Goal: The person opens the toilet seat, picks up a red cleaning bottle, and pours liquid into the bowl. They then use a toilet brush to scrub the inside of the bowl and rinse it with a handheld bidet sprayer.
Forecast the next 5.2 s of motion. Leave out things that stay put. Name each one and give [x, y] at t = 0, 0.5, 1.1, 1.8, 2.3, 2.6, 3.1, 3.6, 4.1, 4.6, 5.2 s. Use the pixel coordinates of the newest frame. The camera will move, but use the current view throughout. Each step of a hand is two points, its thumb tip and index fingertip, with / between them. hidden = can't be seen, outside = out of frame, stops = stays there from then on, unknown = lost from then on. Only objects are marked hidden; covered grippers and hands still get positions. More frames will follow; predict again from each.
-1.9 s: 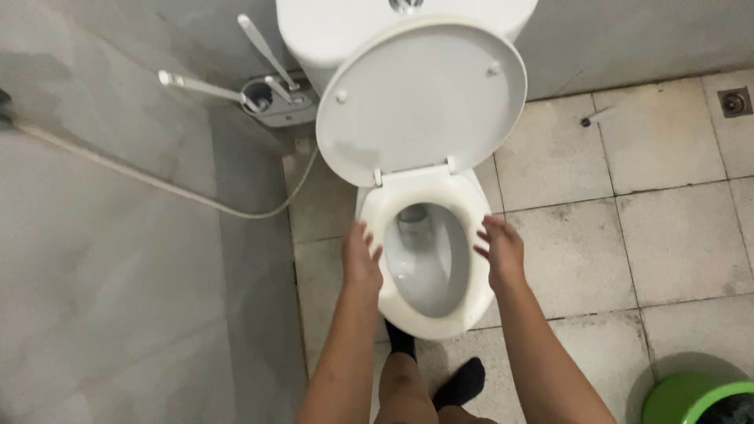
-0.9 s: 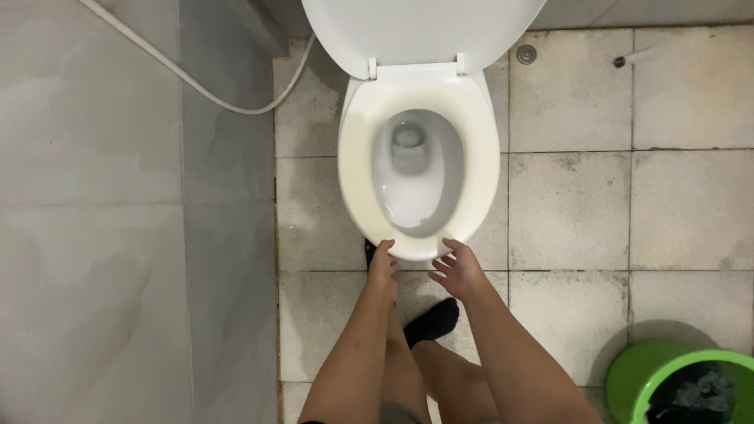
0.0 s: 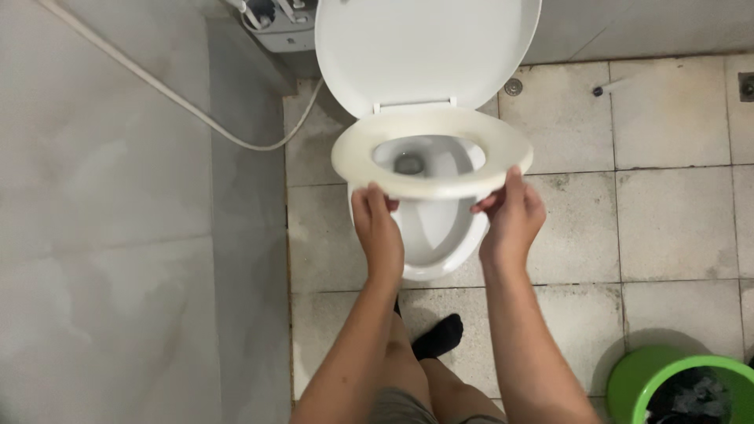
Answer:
white toilet seat: [431, 153] [461, 71] [472, 58] [370, 156] stops
left hand: [372, 186]/[387, 198] [381, 36]/[394, 71] outside/[402, 26] [454, 74]/[464, 94] [565, 300]/[560, 322] outside outside outside outside outside outside
right hand: [516, 171]/[496, 185] [573, 18]/[547, 55] [585, 7]/[564, 6] [579, 141]/[564, 129] [600, 385]/[586, 361] outside outside outside outside outside outside

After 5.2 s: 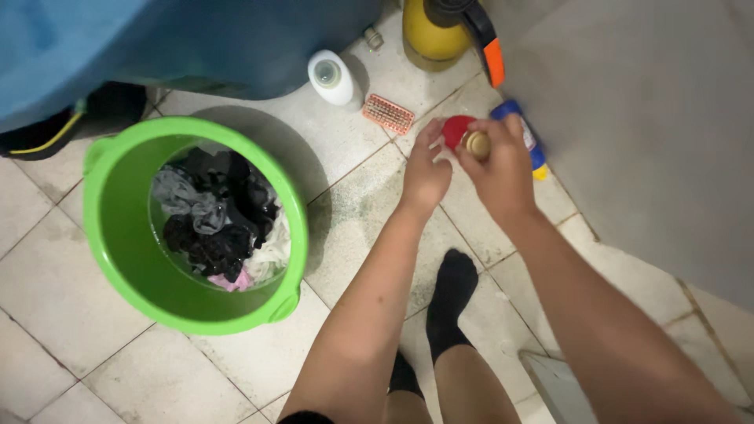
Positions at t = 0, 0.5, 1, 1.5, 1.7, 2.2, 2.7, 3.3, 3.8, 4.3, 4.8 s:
red cleaning bottle: [457, 135] [453, 175] [419, 317] outside outside outside outside outside outside outside outside
gold bottle cap: [477, 144] [514, 206] outside outside outside outside outside outside outside outside outside
left hand: [449, 161]/[438, 119] [500, 189]/[431, 132] [497, 302]/[400, 226] outside outside outside outside outside outside outside outside
right hand: [460, 150]/[474, 128] [452, 184]/[485, 146] [365, 334]/[418, 284] outside outside outside outside outside outside outside outside

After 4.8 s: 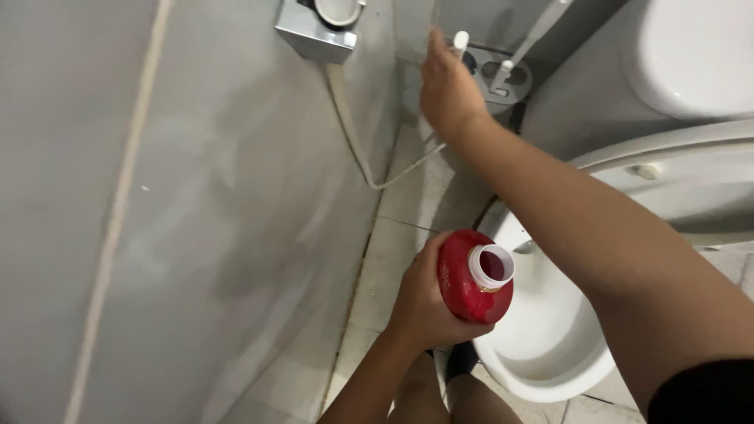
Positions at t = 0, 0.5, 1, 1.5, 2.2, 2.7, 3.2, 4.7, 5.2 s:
red cleaning bottle: [471, 280] [448, 270] [450, 275] [475, 313] [471, 403] [451, 406] [440, 406] [409, 394] [415, 381]
white toilet brush with grey and white bristles: [459, 49] [502, 52] [496, 88] [572, 312] outside outside outside outside outside
left hand: [494, 321]/[459, 233] [471, 307]/[440, 227] [473, 309]/[442, 234] [485, 349]/[476, 276] outside/[476, 370] outside/[463, 380] outside/[449, 380] [421, 420]/[416, 367] [429, 406]/[420, 354]
right hand: [455, 110]/[446, 84] [488, 93]/[492, 68] [525, 123]/[512, 103] [604, 359]/[585, 324] outside outside outside outside outside

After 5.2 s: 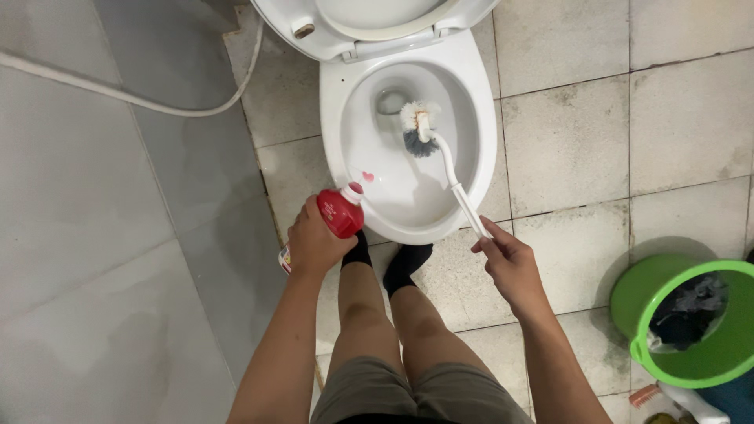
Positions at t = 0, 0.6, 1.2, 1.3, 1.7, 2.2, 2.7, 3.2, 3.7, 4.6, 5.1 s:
red cleaning bottle: [328, 221] [326, 190] [357, 229] [361, 231] [379, 237] [393, 229] [389, 235] [368, 247] stops
white toilet brush with grey and white bristles: [459, 191] [460, 192] [472, 192] [472, 193] [474, 192] [476, 193] [476, 193] [468, 194] stops
left hand: [354, 237]/[320, 195] [353, 207]/[317, 161] [383, 243]/[354, 202] [390, 244]/[360, 204] [397, 257]/[378, 207] [412, 251]/[393, 200] [408, 258]/[388, 207] [386, 268]/[365, 219] stops
right hand: [482, 242]/[478, 218] [483, 244]/[479, 220] [492, 246]/[491, 222] [493, 246]/[491, 222] [494, 247]/[492, 224] [495, 249]/[495, 225] [493, 249]/[493, 226] [488, 248]/[488, 225] stops

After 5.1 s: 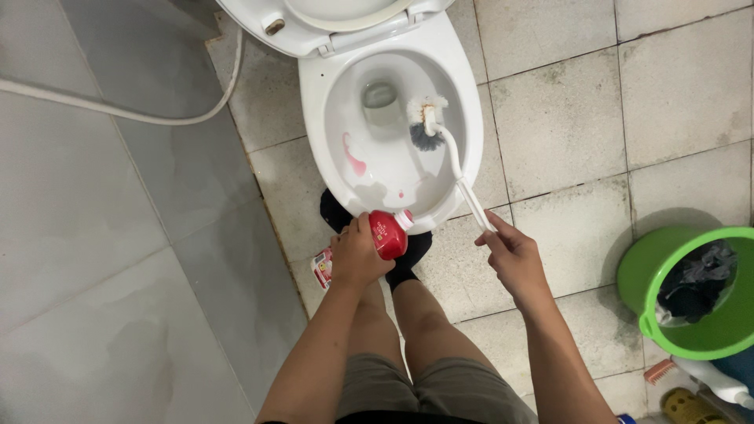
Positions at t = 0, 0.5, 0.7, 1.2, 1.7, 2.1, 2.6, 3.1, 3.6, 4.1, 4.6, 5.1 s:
red cleaning bottle: [372, 243] [366, 242] [357, 240] [363, 237] [327, 180] outside outside outside outside hidden hidden hidden
white toilet brush with grey and white bristles: [463, 184] [460, 184] [458, 184] [448, 213] [440, 205] [432, 167] [434, 168] [424, 161] [427, 154] [431, 181] [416, 170] [387, 171]
left hand: [389, 262]/[366, 213] [387, 258]/[361, 215] [384, 250]/[352, 213] [387, 250]/[352, 209] [368, 185]/[300, 141] outside unknown
right hand: [487, 235]/[484, 213] [486, 235]/[484, 213] [483, 235]/[480, 213] [481, 248]/[475, 227] [465, 233]/[462, 217] [458, 200]/[456, 184] [448, 205]/[449, 190] [439, 198]/[442, 185] [445, 193]/[446, 177] [451, 218]/[446, 199] [440, 201]/[434, 179] [412, 212]/[405, 182]

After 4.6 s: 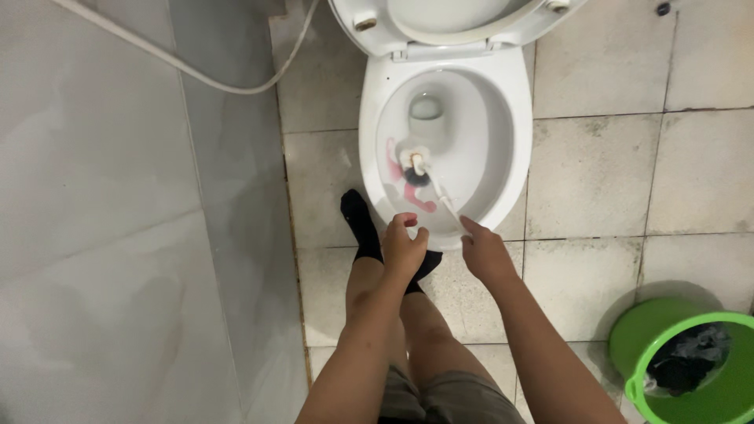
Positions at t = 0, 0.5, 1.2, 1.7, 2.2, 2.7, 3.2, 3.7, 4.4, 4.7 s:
white toilet brush with grey and white bristles: [447, 203] [417, 198] [407, 204] [404, 174] [409, 196] [424, 219] [502, 223] [407, 196] [517, 212] [494, 149]
left hand: [422, 229]/[411, 217] [415, 225]/[407, 221] [417, 219]/[410, 217] [413, 185]/[409, 186] [411, 202]/[416, 215] [412, 187]/[407, 185] [425, 208]/[421, 209] [416, 207]/[412, 205] [420, 202]/[415, 200] [421, 203]/[417, 201]
right hand: [465, 237]/[462, 215] [435, 243]/[433, 212] [423, 240]/[423, 221] [416, 206]/[418, 188] [421, 218]/[421, 206] [445, 253]/[439, 229] [518, 276]/[518, 250] [426, 238]/[423, 213] [546, 238]/[531, 219] [526, 190]/[513, 160]

